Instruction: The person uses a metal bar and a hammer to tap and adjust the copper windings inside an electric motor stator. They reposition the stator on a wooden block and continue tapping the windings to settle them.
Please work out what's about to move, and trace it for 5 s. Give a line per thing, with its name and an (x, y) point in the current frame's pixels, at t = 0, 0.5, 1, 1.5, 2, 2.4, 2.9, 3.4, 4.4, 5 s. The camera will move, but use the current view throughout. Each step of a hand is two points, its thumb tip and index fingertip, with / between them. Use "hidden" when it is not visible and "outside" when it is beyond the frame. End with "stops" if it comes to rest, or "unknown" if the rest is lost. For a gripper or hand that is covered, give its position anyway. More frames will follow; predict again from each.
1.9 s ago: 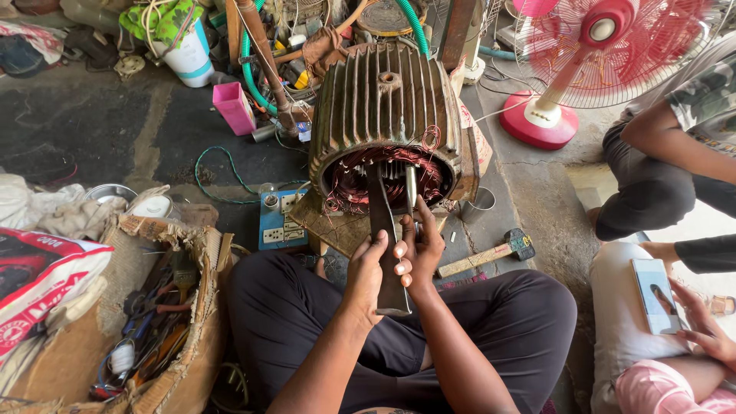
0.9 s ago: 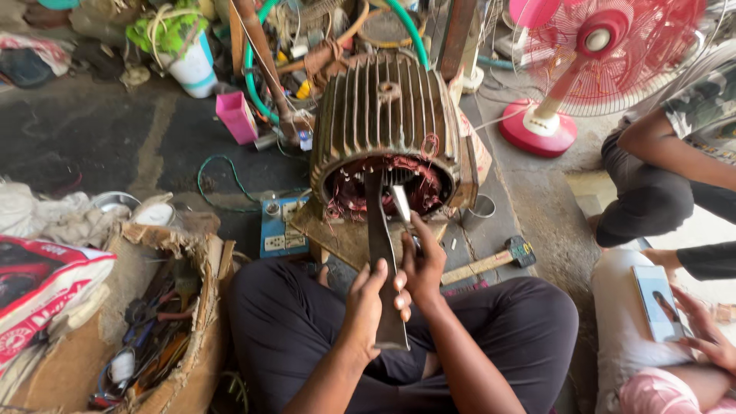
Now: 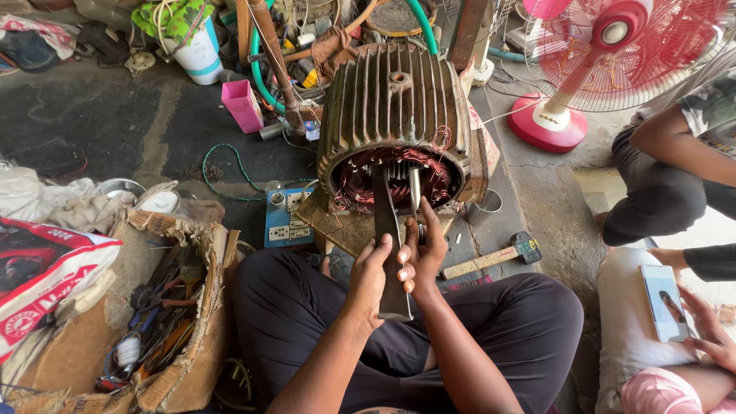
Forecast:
short shiny steel rod: (415, 197) (416, 190) (417, 190) (417, 190) (417, 190) (398, 190) (396, 189) (393, 190) (396, 196) (410, 199)
left hand: (386, 235)/(394, 242) (387, 229)/(396, 235) (387, 227)/(396, 233) (386, 228)/(395, 234) (387, 229)/(396, 236) (384, 230)/(397, 227) (384, 234)/(396, 236) (383, 248)/(394, 251) (379, 243)/(388, 247) (379, 236)/(390, 239)
right hand: (413, 222)/(426, 197) (413, 216)/(426, 192) (415, 216)/(428, 191) (415, 215)/(427, 192) (413, 215)/(427, 193) (406, 223)/(411, 191) (406, 215)/(410, 191) (403, 228)/(407, 199) (405, 230)/(411, 200) (406, 228)/(417, 201)

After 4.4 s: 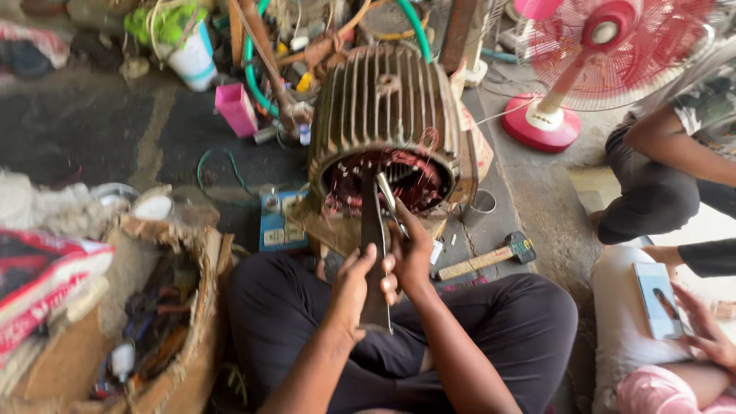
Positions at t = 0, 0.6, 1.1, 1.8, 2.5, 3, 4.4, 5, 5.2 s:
short shiny steel rod: (390, 200) (404, 203) (396, 205) (414, 201) (414, 203) (420, 201) (403, 204) (391, 208) (430, 206)
left hand: (372, 248)/(382, 251) (373, 241)/(383, 243) (372, 248)/(382, 250) (372, 250)/(380, 255) (372, 244)/(380, 250) (372, 240)/(380, 248) (369, 241)/(378, 249) (373, 255)/(382, 260) (371, 268)/(380, 274)
right hand: (400, 234)/(404, 204) (401, 232)/(411, 205) (398, 233)/(405, 202) (412, 226)/(424, 202) (409, 231)/(422, 206) (417, 227)/(429, 206) (404, 223)/(410, 200) (403, 233)/(407, 206) (421, 235)/(435, 211)

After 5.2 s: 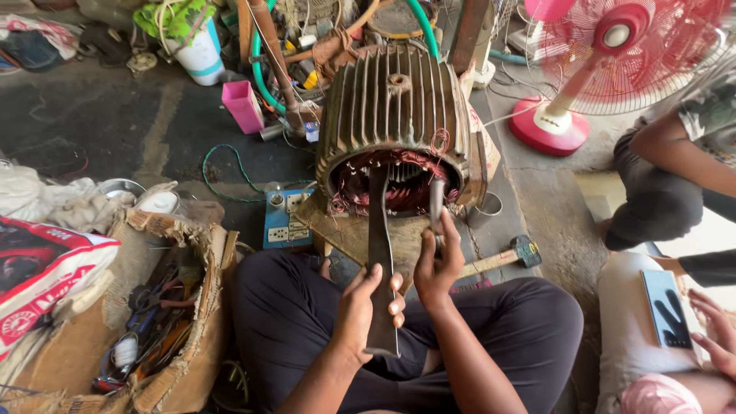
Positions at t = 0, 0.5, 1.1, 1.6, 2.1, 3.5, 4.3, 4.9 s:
short shiny steel rod: (437, 207) (424, 210) (426, 213) (396, 211) (447, 211) stops
left hand: (377, 266)/(386, 273) (379, 266)/(390, 271) (376, 261)/(387, 265) (377, 269)/(387, 273) (380, 257)/(391, 258) (385, 264)/(392, 272) stops
right hand: (427, 236)/(442, 212) (422, 237)/(435, 214) (413, 235)/(423, 211) (406, 237)/(410, 211) (438, 236)/(452, 219) stops

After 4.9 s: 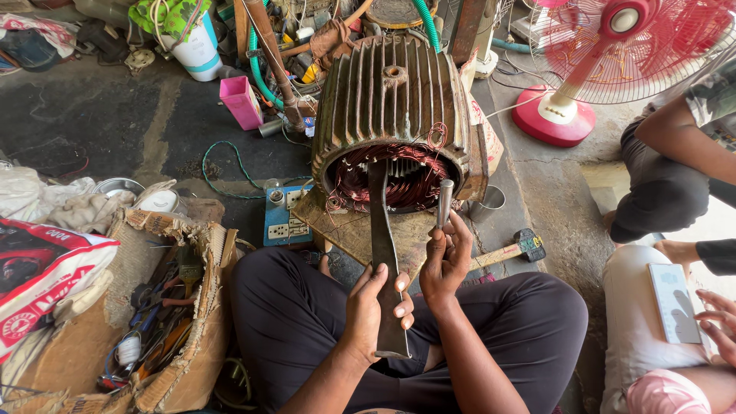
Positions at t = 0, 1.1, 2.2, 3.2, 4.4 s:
flat dark metal bar: (384, 259) (384, 260) (382, 258) (381, 257) (373, 246)
short shiny steel rod: (444, 207) (445, 208) (395, 201) (447, 204) (418, 191)
left hand: (382, 264)/(390, 270) (381, 265)/(391, 272) (381, 270)/(391, 276) (379, 259)/(386, 271) (371, 254)/(382, 267)
right hand: (438, 232)/(450, 212) (439, 233)/(452, 213) (409, 230)/(411, 205) (441, 229)/(457, 210) (419, 227)/(416, 210)

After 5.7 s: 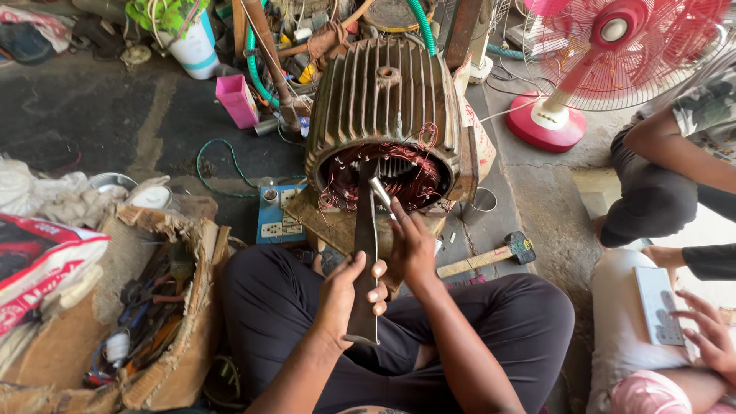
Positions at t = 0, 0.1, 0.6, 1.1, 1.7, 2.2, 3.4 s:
flat dark metal bar: (366, 251) (368, 268) (367, 258) (368, 259) (369, 256) (361, 255) (370, 255)
short shiny steel rod: (384, 200) (395, 218) (418, 200) (428, 202) (429, 202) (387, 201) (420, 196)
right hand: (397, 230)/(397, 205) (402, 230)/(401, 206) (424, 228)/(430, 209) (423, 225)/(434, 207) (424, 226)/(436, 208) (397, 229)/(401, 205) (422, 219)/(431, 202)

